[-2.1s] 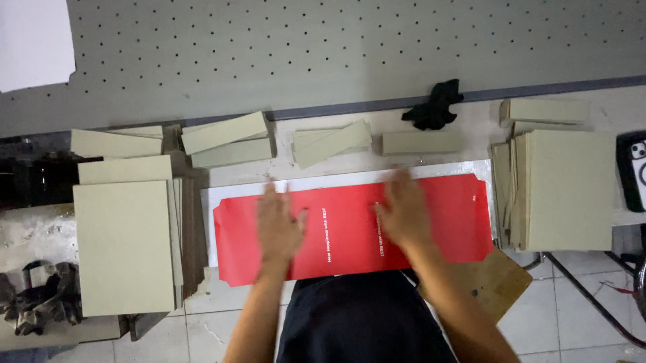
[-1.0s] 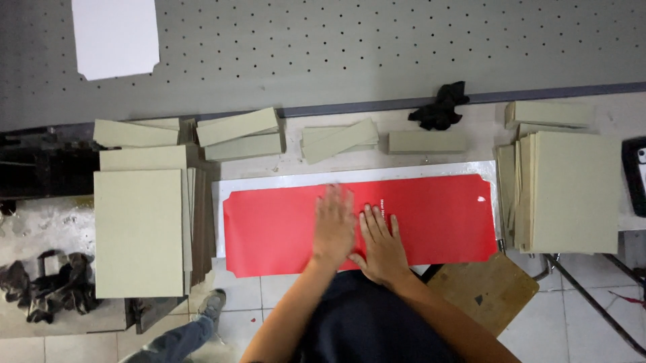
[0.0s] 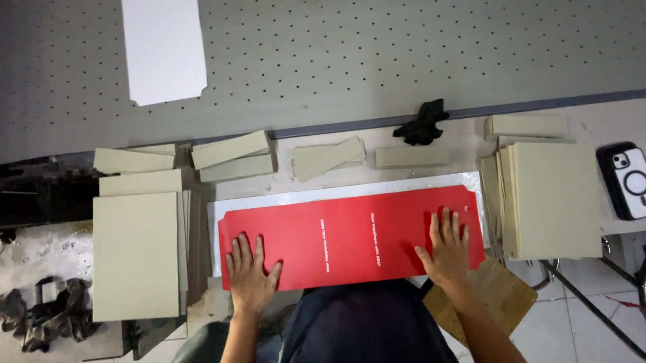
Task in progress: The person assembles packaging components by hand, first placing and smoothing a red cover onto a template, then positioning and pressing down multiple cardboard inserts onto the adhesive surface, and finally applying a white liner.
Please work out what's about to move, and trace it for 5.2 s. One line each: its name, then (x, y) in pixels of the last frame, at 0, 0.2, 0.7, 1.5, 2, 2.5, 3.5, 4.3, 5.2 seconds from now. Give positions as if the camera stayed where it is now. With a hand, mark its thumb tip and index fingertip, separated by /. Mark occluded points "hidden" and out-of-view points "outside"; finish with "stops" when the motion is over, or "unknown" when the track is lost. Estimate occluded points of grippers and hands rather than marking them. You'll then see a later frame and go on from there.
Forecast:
red cover sheet with white back: (350, 240) (351, 240) (353, 241) (354, 242) (354, 238) (354, 239) (357, 239) hidden (583, 34)
large grey cardboard panel: (558, 201) (558, 201) (558, 201) (558, 201) (558, 201) (558, 201) (558, 201) (558, 201) (470, 216)
left hand: (280, 263)/(258, 236) (281, 295)/(273, 250) (248, 286)/(245, 281) (242, 300)/(253, 277) (319, 269)/(305, 230) (330, 281)/(296, 232) (243, 286)/(240, 270) (394, 50)/outside (130, 278)/(121, 257)
right hand: (414, 246)/(435, 214) (420, 287)/(430, 239) (455, 261)/(465, 256) (465, 283)/(460, 255) (335, 250)/(341, 213) (323, 260)/(333, 221) (467, 252)/(471, 248) unknown

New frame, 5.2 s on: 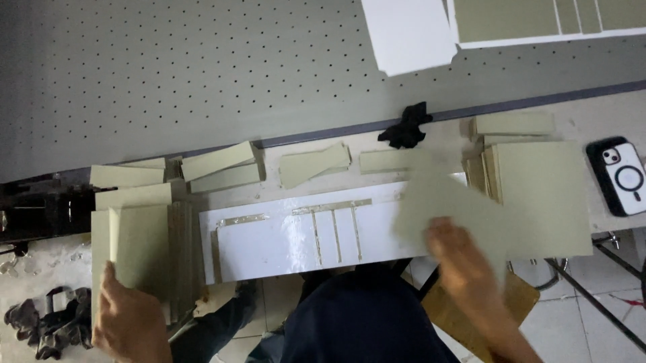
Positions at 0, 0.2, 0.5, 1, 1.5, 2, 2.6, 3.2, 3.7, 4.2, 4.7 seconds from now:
large grey cardboard panel: (139, 264) (192, 246) (263, 262) (268, 255) stops
large grey cardboard panel: (454, 217) (417, 246) (415, 246) (410, 235) stops
narrow grey cardboard strip: (315, 165) (315, 165) (315, 165) (315, 165) (315, 165) (315, 165) (318, 161) (323, 249) (329, 245) stops
narrow grey cardboard strip: (389, 160) (389, 160) (389, 160) (389, 160) (389, 160) (389, 160) (391, 161) (351, 248) (349, 244) stops
left hand: (120, 285)/(112, 264) (199, 281)/(193, 271) (272, 287)/(281, 278) (272, 282)/(286, 273) (275, 280)/(288, 272) (286, 294)/(280, 260) (306, 183)/(311, 171) (316, 263)/(314, 248) (321, 264)/(322, 245) (335, 252)/(333, 235) (340, 250)/(333, 224)
right hand: (447, 253)/(435, 231) (416, 273)/(395, 264) (406, 274)/(391, 269) (404, 261)/(388, 259) (401, 261)/(388, 258) (396, 257)/(387, 242) (404, 173)/(400, 167) (354, 251)/(353, 246) (350, 247)/(351, 246) (349, 247)/(345, 227) (350, 244)/(344, 229)

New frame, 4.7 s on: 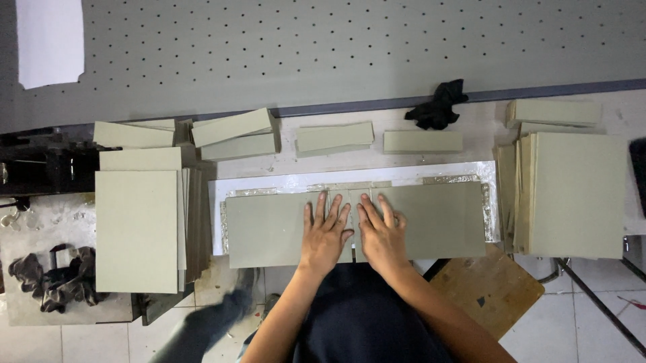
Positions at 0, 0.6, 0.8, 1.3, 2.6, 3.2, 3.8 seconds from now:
left hand: (353, 232)/(348, 205) (337, 217)/(334, 200) (301, 221)/(291, 203) (306, 226)/(283, 202) (303, 226)/(280, 202) (303, 225)/(283, 203) (301, 218)/(280, 202)
right hand: (364, 227)/(359, 211) (369, 225)/(376, 191) (396, 221)/(404, 198) (393, 221)/(403, 198) (392, 221)/(402, 195) (389, 224)/(401, 200) (236, 91)/(239, 78)

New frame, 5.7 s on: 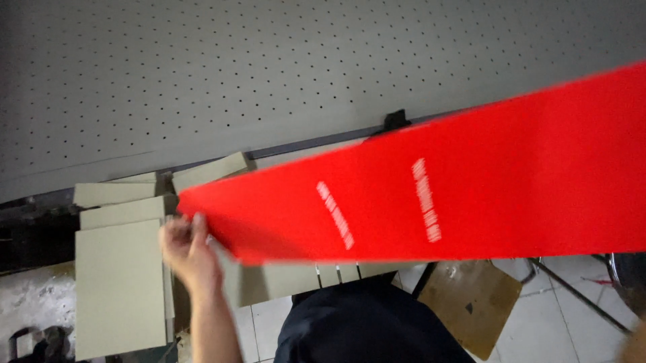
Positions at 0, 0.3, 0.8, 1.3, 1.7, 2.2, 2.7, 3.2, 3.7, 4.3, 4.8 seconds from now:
red cover sheet with white back: (384, 204) (342, 264) (335, 255) (335, 253) (336, 253) (336, 252) (334, 252) (333, 251) stops
left hand: (202, 216)/(191, 224) (200, 269)/(205, 256) (205, 259)/(213, 249) (207, 257)/(215, 247) (209, 254)/(214, 245) (209, 262)/(215, 245) (206, 263)/(213, 247) (206, 263)/(213, 247) (207, 262)/(213, 246) (216, 257)/(213, 245) (296, 230)/(280, 208)

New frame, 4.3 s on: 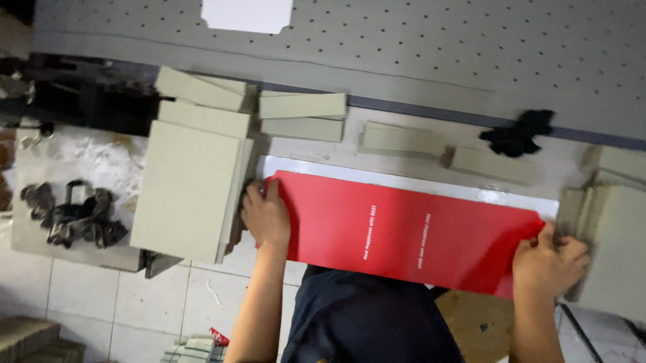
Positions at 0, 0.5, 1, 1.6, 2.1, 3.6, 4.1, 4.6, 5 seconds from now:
red cover sheet with white back: (399, 235) (400, 234) (400, 237) (398, 233) (398, 230) (401, 241) (398, 236) (407, 241) (410, 242)
left hand: (276, 194)/(275, 180) (366, 199)/(359, 170) (335, 194)/(317, 169) (406, 211)/(407, 182) (395, 261)/(403, 231) (326, 275)/(299, 207) (271, 252)/(300, 226) (260, 251)/(269, 242) (258, 243)/(267, 237)
right hand: (530, 238)/(542, 227) (428, 213)/(447, 186) (489, 226)/(524, 219) (373, 268)/(408, 229) (366, 286)/(409, 228) (470, 289)/(491, 253) (466, 296)/(488, 265) (523, 288)/(528, 287) (525, 298)/(537, 288)

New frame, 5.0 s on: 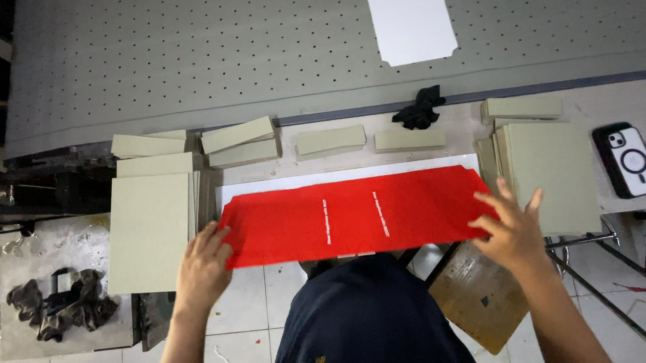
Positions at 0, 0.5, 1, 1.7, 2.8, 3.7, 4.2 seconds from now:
left hand: (224, 258)/(230, 250) (279, 254)/(261, 232) (331, 227)/(315, 201) (354, 218)/(353, 191) (342, 205)/(338, 183) (330, 196)/(325, 171) (331, 193)/(324, 169)
right hand: (473, 238)/(475, 224) (404, 233)/(406, 217) (369, 218)/(376, 191) (363, 214)/(372, 186) (340, 172)/(347, 148) (312, 197)/(326, 161) (320, 278)/(333, 228)

